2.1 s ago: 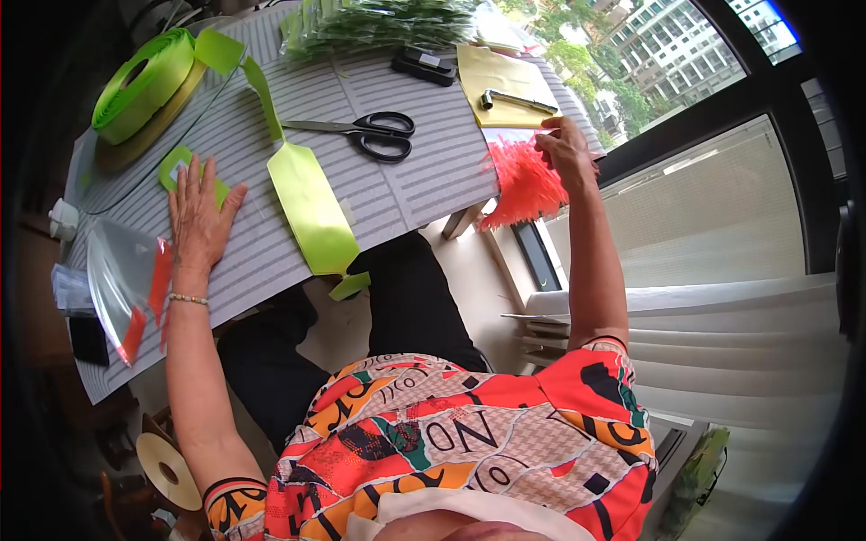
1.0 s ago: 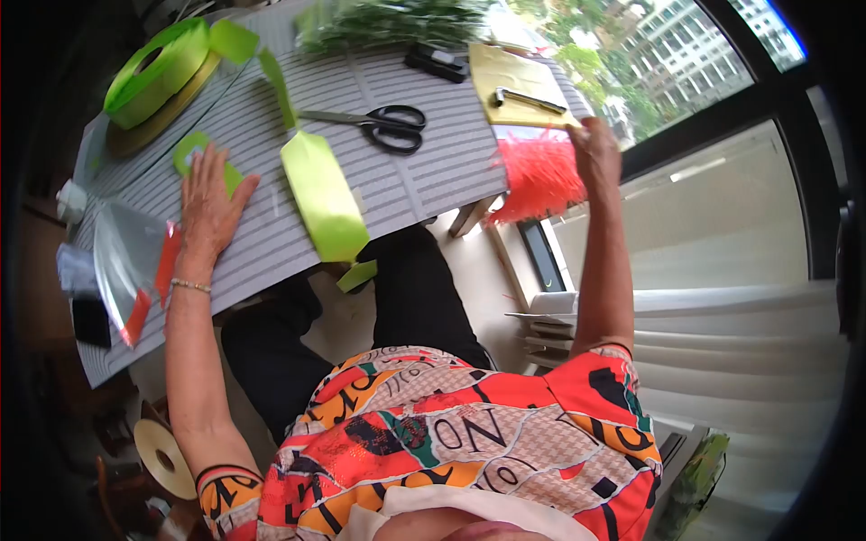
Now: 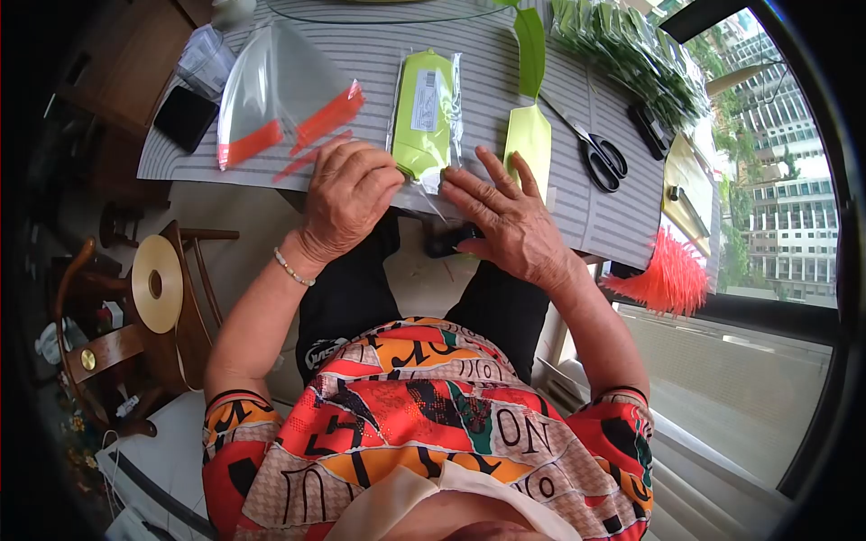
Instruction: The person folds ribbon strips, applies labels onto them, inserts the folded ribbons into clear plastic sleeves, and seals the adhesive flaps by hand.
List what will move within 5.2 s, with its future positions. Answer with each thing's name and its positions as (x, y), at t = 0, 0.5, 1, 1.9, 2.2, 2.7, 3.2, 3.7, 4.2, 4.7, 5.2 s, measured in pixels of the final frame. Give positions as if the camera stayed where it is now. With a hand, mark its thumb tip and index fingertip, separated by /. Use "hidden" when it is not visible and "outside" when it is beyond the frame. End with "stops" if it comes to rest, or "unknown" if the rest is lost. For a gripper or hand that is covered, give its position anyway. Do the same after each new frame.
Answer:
labelled green ribbon pack in clear sleeve: (425, 115) (412, 139) (420, 161) (421, 199) (426, 206) (436, 212) (435, 218) (433, 219) (430, 218) (425, 215) (428, 212)
left hand: (389, 183)/(397, 175) (380, 208)/(381, 200) (381, 237)/(380, 234) (388, 276)/(381, 274) (386, 277)/(381, 276) (390, 273)/(384, 273) (394, 277)/(385, 276) (394, 276)/(389, 274) (395, 275)/(387, 278) (393, 273)/(386, 277) (387, 269)/(393, 277)
right hand: (468, 245)/(449, 185) (442, 224)/(440, 214) (459, 245)/(459, 237) (446, 276)/(455, 272) (441, 285)/(448, 286) (440, 290)/(446, 291) (441, 293)/(449, 297) (445, 297)/(451, 300) (452, 287)/(456, 283) (452, 271)/(445, 271) (451, 264)/(445, 271)

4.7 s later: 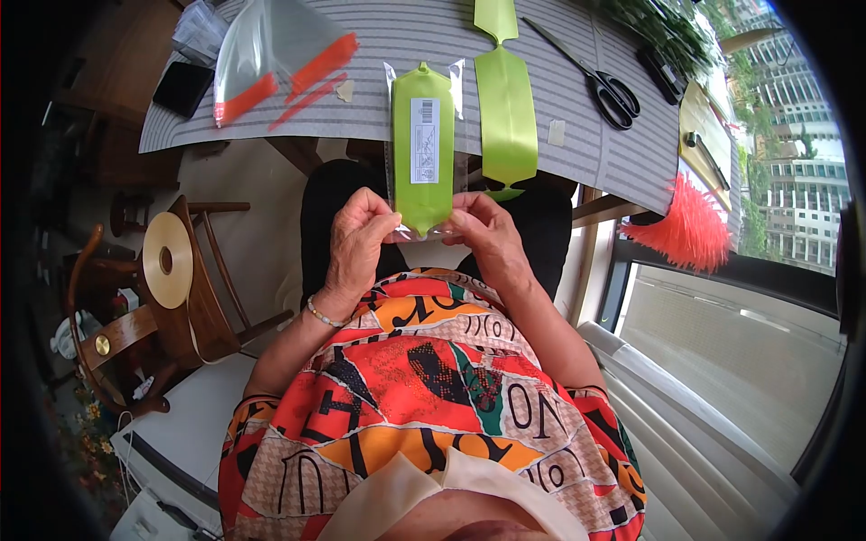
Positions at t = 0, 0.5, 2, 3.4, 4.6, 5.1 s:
labelled green ribbon pack in clear sleeve: (424, 149) (427, 144) (430, 114) hidden hidden hidden
long notched green ribbon strip: (506, 116) (506, 116) (506, 116) (501, 118) (300, 110) (350, 155)
left hand: (394, 214)/(386, 218) (386, 207)/(394, 218) (447, 217)/(447, 198) (494, 227)/(499, 208) (274, 331)/(331, 325) (276, 253)/(304, 243)
right hand: (457, 208)/(449, 210) (455, 200)/(449, 209) (485, 196)/(476, 198) (552, 210)/(547, 189) (411, 44)/(374, 61) (427, 72)/(415, 72)

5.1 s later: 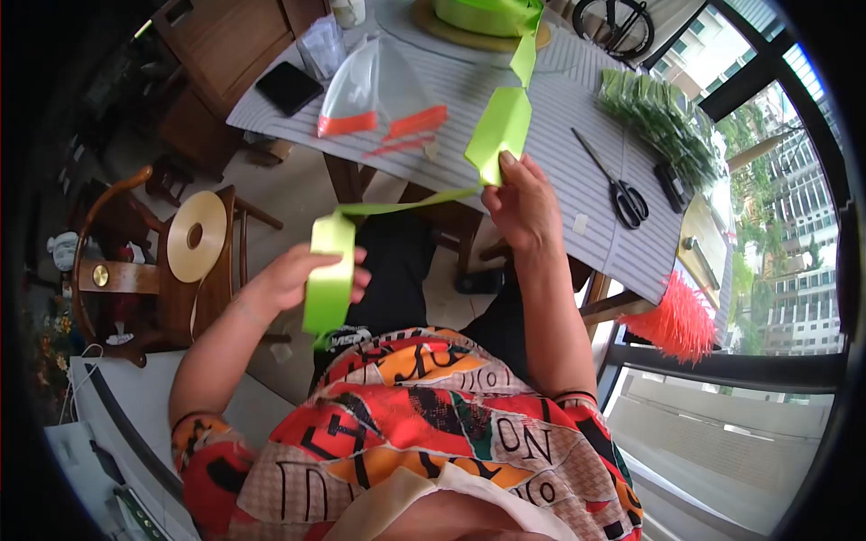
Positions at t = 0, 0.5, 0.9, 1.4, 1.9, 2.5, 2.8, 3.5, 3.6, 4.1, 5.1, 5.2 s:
long notched green ribbon strip: (426, 200) (469, 257) (451, 256) (411, 197) (377, 234) (439, 285) (447, 253) (414, 238) (407, 224) (400, 201) (426, 252) (416, 251)
left hand: (341, 255)/(362, 258) (411, 208)/(457, 219) (447, 227)/(486, 238) (361, 314)/(403, 312) (304, 368)/(343, 357) (373, 229)/(401, 234) (419, 225)/(440, 239) (407, 274)/(443, 281) (381, 296)/(417, 307) (330, 279)/(350, 283) (421, 235)/(455, 240) (421, 254)/(449, 251)
right hand: (506, 154)/(497, 152) (469, 292)/(466, 295) (447, 307)/(439, 306) (454, 253)/(429, 241) (455, 132)/(430, 132) (469, 259)/(467, 258) (436, 306)/(433, 306) (435, 308)/(422, 300) (464, 248)/(441, 237) (497, 144)/(489, 142) (419, 311)/(413, 309) (420, 318)/(410, 314)

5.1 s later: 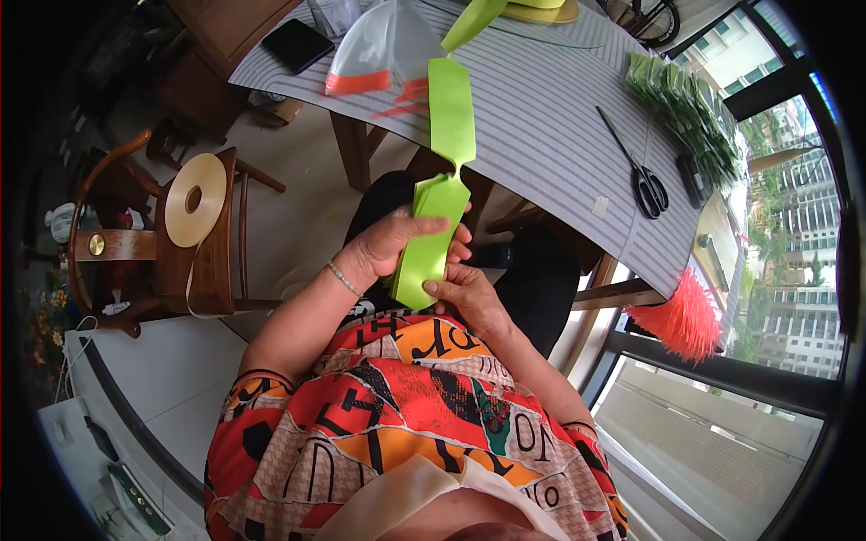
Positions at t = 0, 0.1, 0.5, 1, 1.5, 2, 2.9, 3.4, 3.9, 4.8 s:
long notched green ribbon strip: (437, 223) (427, 221) (390, 205) (364, 221) (445, 227) (430, 227) (412, 193) (441, 222) (423, 215) (430, 190)
left hand: (433, 204)/(468, 212) (433, 225)/(462, 223) (306, 347)/(352, 340) (285, 290)/(306, 288) (417, 196)/(443, 204) (430, 208)/(465, 216) (327, 220)/(353, 222) (423, 195)/(450, 207) (423, 200)/(456, 202) (433, 254)/(439, 253)
right hand: (425, 285)/(419, 283) (426, 293)/(416, 288) (474, 149)/(438, 144) (477, 163)/(462, 159) (438, 278)/(433, 278) (422, 291)/(415, 291) (513, 167)/(500, 163) (437, 270)/(433, 271) (420, 279)/(415, 284) (414, 236)/(420, 191)

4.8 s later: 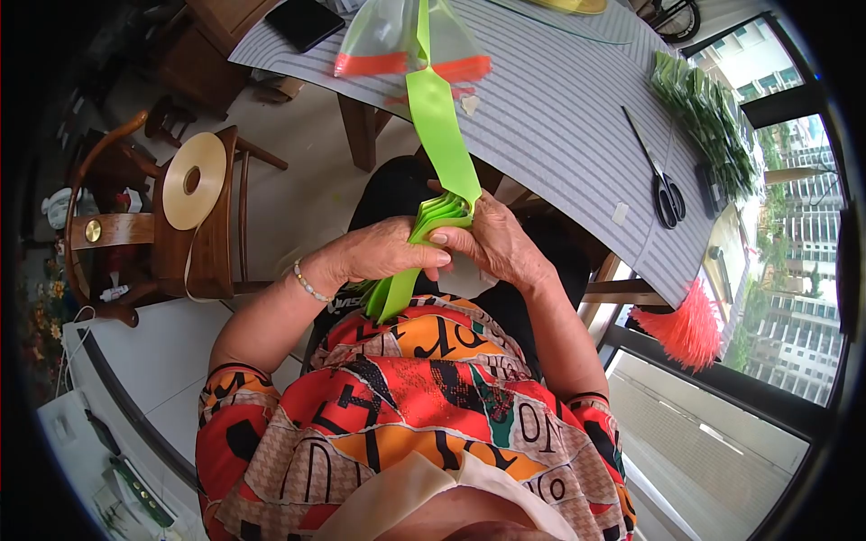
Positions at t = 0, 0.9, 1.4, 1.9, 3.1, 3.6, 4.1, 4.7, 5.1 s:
long notched green ribbon strip: (447, 189) (437, 161) (420, 153) (406, 168) (400, 186) (378, 225) (473, 207) (568, 229) (540, 221)
left hand: (447, 259)/(452, 255) (435, 246)/(433, 228) (408, 241)/(404, 211) (409, 243)/(427, 242) (407, 179)/(426, 165) (373, 253)/(373, 187) (458, 226)/(453, 153) (513, 252)/(530, 233) (490, 246)/(503, 235)
right hand: (428, 240)/(435, 188) (446, 216)/(428, 188) (416, 192)/(399, 183) (419, 229)/(393, 200) (396, 255)/(386, 246) (449, 186)/(379, 193) (583, 238)/(558, 211) (664, 204)/(660, 186) (665, 209)/(675, 209)

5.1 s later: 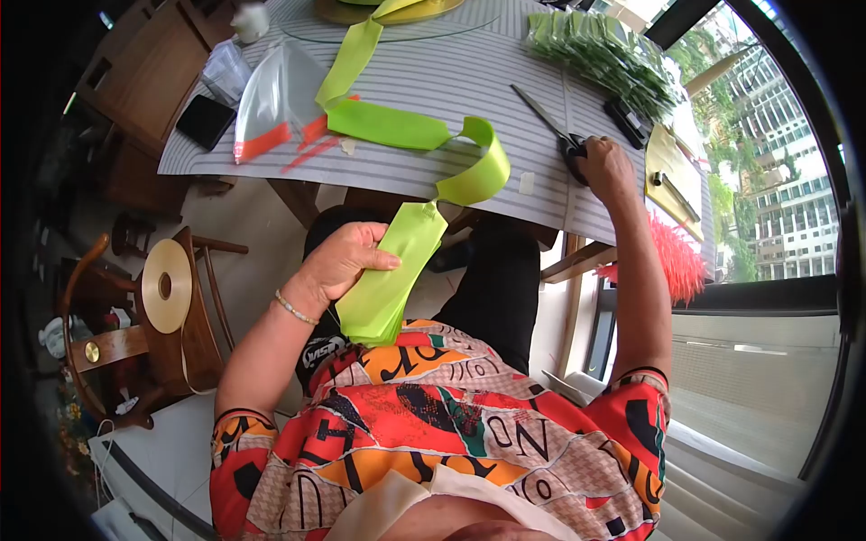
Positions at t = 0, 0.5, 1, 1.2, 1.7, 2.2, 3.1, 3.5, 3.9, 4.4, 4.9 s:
long notched green ribbon strip: (419, 223) (387, 242) (381, 255) (382, 256) (384, 258) (384, 257) (372, 140) stops
folded green ribbon stack: hidden hidden hidden hidden hidden hidden (357, 261) (389, 261) (387, 238) (372, 219) (361, 205)
black-handled scissors: (563, 138) (525, 299) (448, 290) (443, 287) (443, 286) (446, 283) (590, 139) (578, 145) stops
left hand: (399, 262)/(412, 248) (381, 265)/(394, 248) (378, 271)/(393, 253) (379, 274)/(394, 255) (381, 276)/(398, 255) (379, 279)/(393, 261) (362, 262)/(370, 211) (394, 256)/(402, 215) (385, 230)/(386, 193) (382, 212)/(407, 179) (357, 184)/(398, 158)
right hand: (580, 159)/(590, 154) (516, 353)/(531, 304) (449, 330)/(445, 299) (445, 327)/(440, 297) (446, 324)/(441, 299) (452, 324)/(453, 309) (601, 149)/(619, 140) (395, 240)/(445, 141) (398, 255)/(409, 215) (391, 251)/(377, 244) (388, 266)/(364, 264)

